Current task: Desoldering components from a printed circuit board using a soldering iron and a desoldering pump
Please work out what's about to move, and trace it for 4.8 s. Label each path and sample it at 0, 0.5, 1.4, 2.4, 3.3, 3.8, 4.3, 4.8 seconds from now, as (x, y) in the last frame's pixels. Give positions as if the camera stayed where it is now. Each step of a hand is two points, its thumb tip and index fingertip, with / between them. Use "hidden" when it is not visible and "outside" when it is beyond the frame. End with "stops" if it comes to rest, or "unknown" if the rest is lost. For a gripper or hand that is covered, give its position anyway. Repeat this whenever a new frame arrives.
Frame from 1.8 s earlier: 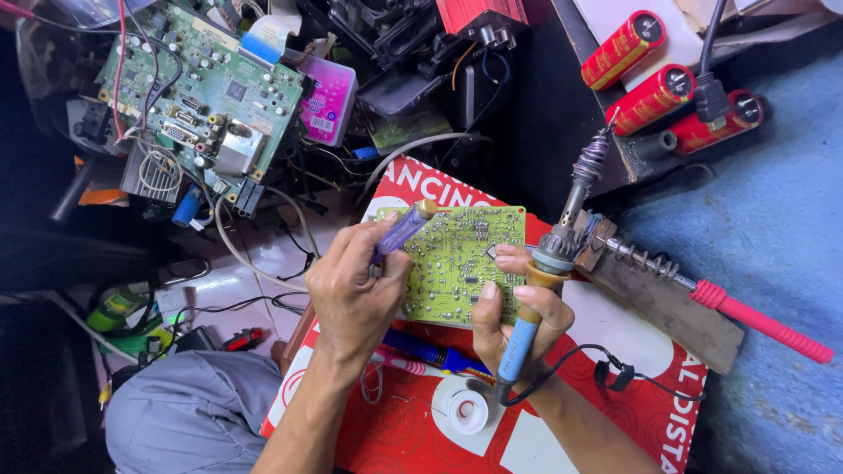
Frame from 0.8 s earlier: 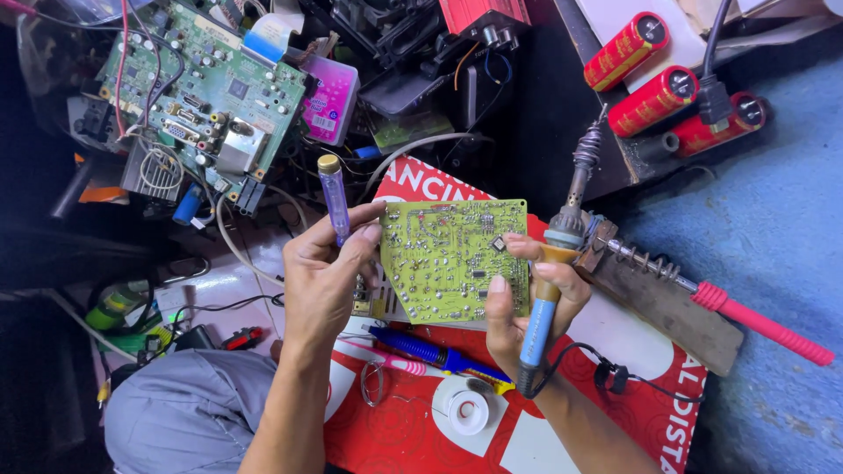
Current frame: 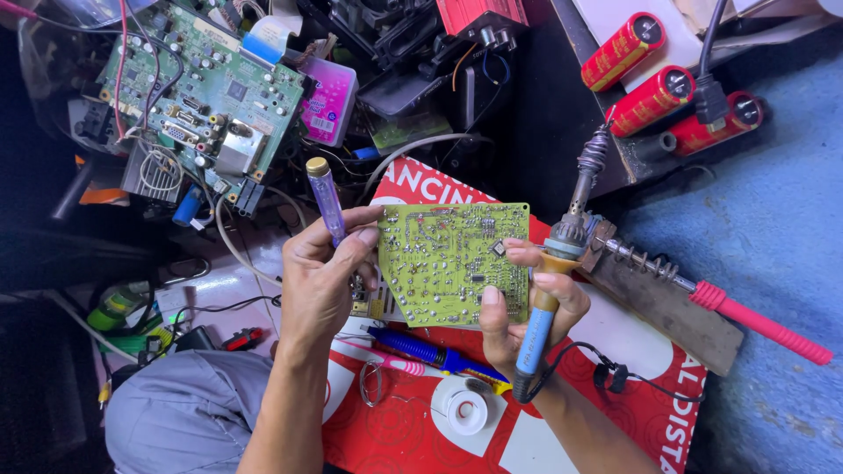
blue and orange soldering iron: (557, 263) (542, 250) (554, 258) (557, 250) (538, 254) (549, 267) (546, 248) (547, 262)
yellow-green circuit board: (454, 263) (449, 256) (452, 261) (448, 270) (449, 282) (451, 283) (454, 290) (451, 291)
purple tester screwdriver: (329, 211) (343, 205) (333, 225) (337, 213) (354, 208) stops
left hand: (374, 233)/(373, 211) (375, 229)/(378, 212) (375, 237)/(377, 219) (379, 236)/(378, 220) (386, 240)/(388, 227) (390, 243)/(389, 221) (396, 251)/(399, 231) (391, 241)/(395, 232)
right hand: (490, 285)/(538, 279) (510, 285)/(526, 267) (519, 289)/(537, 281) (571, 299)/(566, 250) (551, 270)/(560, 255) (583, 268)/(564, 260) (567, 259)/(560, 241) (590, 270)/(560, 251)

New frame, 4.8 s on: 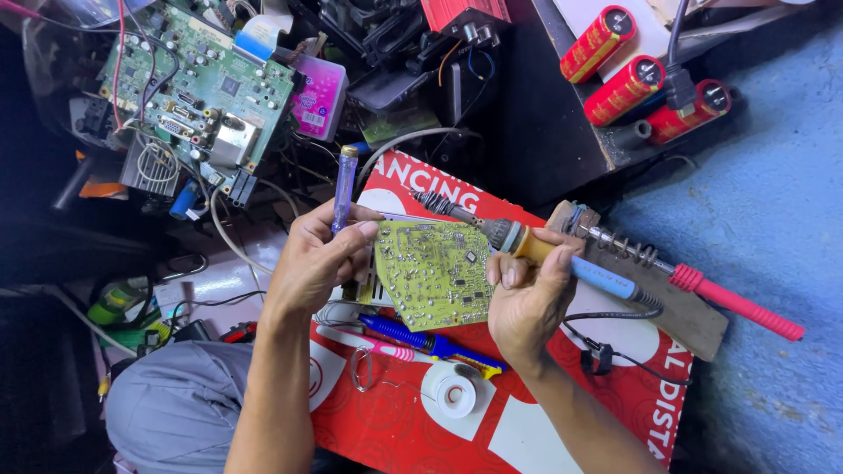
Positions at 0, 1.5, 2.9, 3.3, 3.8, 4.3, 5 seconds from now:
purple tester screwdriver: (342, 199) (350, 191) (441, 383) (388, 350) stops
white solder spool: (454, 395) (454, 395) (454, 395) (454, 395) (454, 395) (435, 401) (437, 398)
left hand: (376, 225)/(380, 217) (377, 223)/(376, 227) (421, 370)/(433, 345) (391, 360)/(386, 354) (389, 388)/(393, 387) (408, 400)/(397, 394) (373, 362)/(362, 360)
right hand: (564, 248)/(536, 232) (552, 233)/(528, 239) (528, 239)/(543, 256) stops

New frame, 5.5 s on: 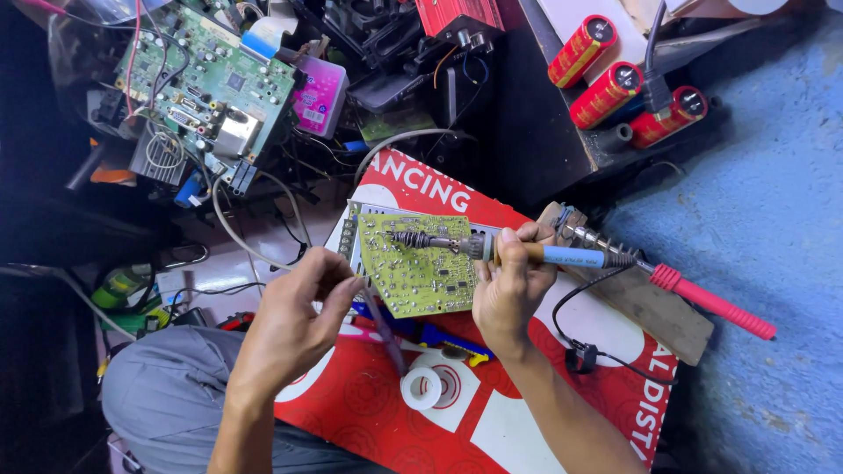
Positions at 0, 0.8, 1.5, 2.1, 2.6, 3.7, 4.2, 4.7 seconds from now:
blue and orange soldering iron: (502, 249) (499, 251) (497, 252) (498, 254) (497, 261) (494, 266) (492, 272) (492, 273)
small coil of solder wire: hidden (298, 164) (304, 228) (302, 199) (320, 213) (320, 218) stops
left hand: (358, 284)/(345, 291) (329, 171)/(330, 162) (331, 183)/(344, 190) (336, 197)/(333, 197) (353, 222)/(351, 220) (347, 223)/(347, 219) stops
right hand: (508, 232)/(519, 245) (506, 231)/(518, 242) (503, 235)/(517, 245) (504, 236)/(518, 245) (503, 249)/(519, 253) (503, 256)/(518, 264) (501, 264)/(517, 272) (502, 267)/(515, 272)

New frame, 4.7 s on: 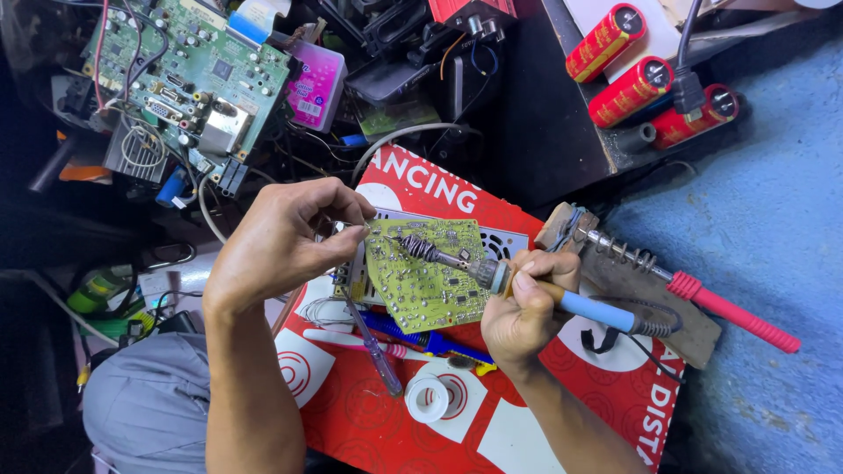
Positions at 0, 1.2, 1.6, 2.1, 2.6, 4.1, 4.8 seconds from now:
blue and orange soldering iron: (514, 280) (513, 280) (507, 283) (531, 237) (527, 238) (526, 237) (534, 228)
yellow-green circuit board: (425, 274) (425, 274) (429, 270) (448, 230) stops
small coil of solder wire: (329, 228) hidden hidden hidden hidden (357, 186) (362, 191)
perforated metal power supply: (424, 265) (424, 265) (432, 265) (449, 217) (444, 212) stops
left hand: (359, 234)/(357, 231) (332, 177)/(353, 165) (355, 206)/(360, 193) (384, 160)/(390, 153) (365, 138)/(365, 136) (375, 163)/(381, 146) (377, 175)/(396, 173)
right hand: (525, 274)/(537, 280) (526, 272)/(536, 279) (522, 274)/(529, 282) (546, 225)/(550, 233) (545, 228)/(550, 239) (549, 226)/(551, 236) (561, 211)/(551, 226)

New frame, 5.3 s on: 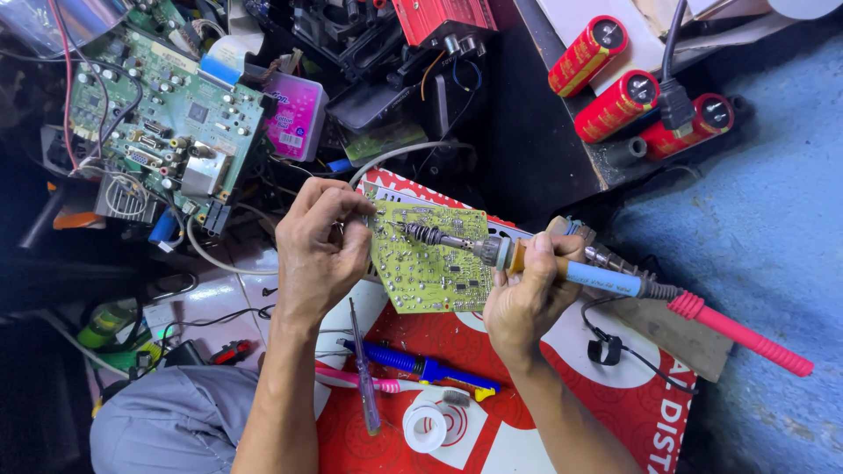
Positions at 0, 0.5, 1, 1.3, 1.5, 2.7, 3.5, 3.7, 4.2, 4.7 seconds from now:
small coil of solder wire: (337, 232) (335, 232) (334, 233) (322, 221) (321, 223) (317, 233) (312, 241) (313, 236) (302, 218) (321, 231)
left hand: (354, 213)/(370, 211) (354, 215)/(370, 213) (353, 215)/(369, 213) (341, 198)/(350, 180) (335, 186)/(346, 184) (313, 183)/(326, 173) (319, 186)/(322, 180) (317, 182)/(321, 177) (337, 192)/(327, 191) (348, 211)/(345, 217)

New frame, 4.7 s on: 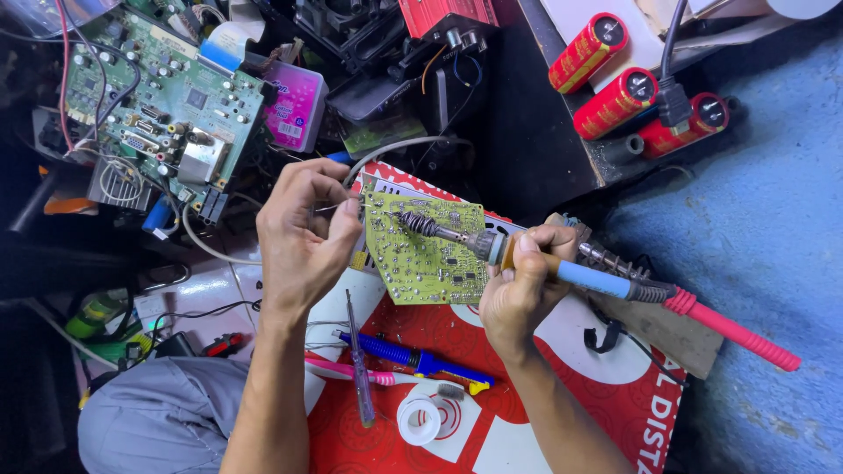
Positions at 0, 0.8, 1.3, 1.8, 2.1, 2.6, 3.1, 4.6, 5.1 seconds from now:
small coil of solder wire: (320, 219) (343, 223) (343, 223) (342, 223) (342, 221) (342, 222) (342, 222) (346, 223) (339, 222)
left hand: (348, 200)/(345, 205) (369, 209)/(364, 217) (372, 209)/(369, 218) (372, 206)/(369, 216) (368, 206)/(367, 218) (371, 204)/(370, 213) stops

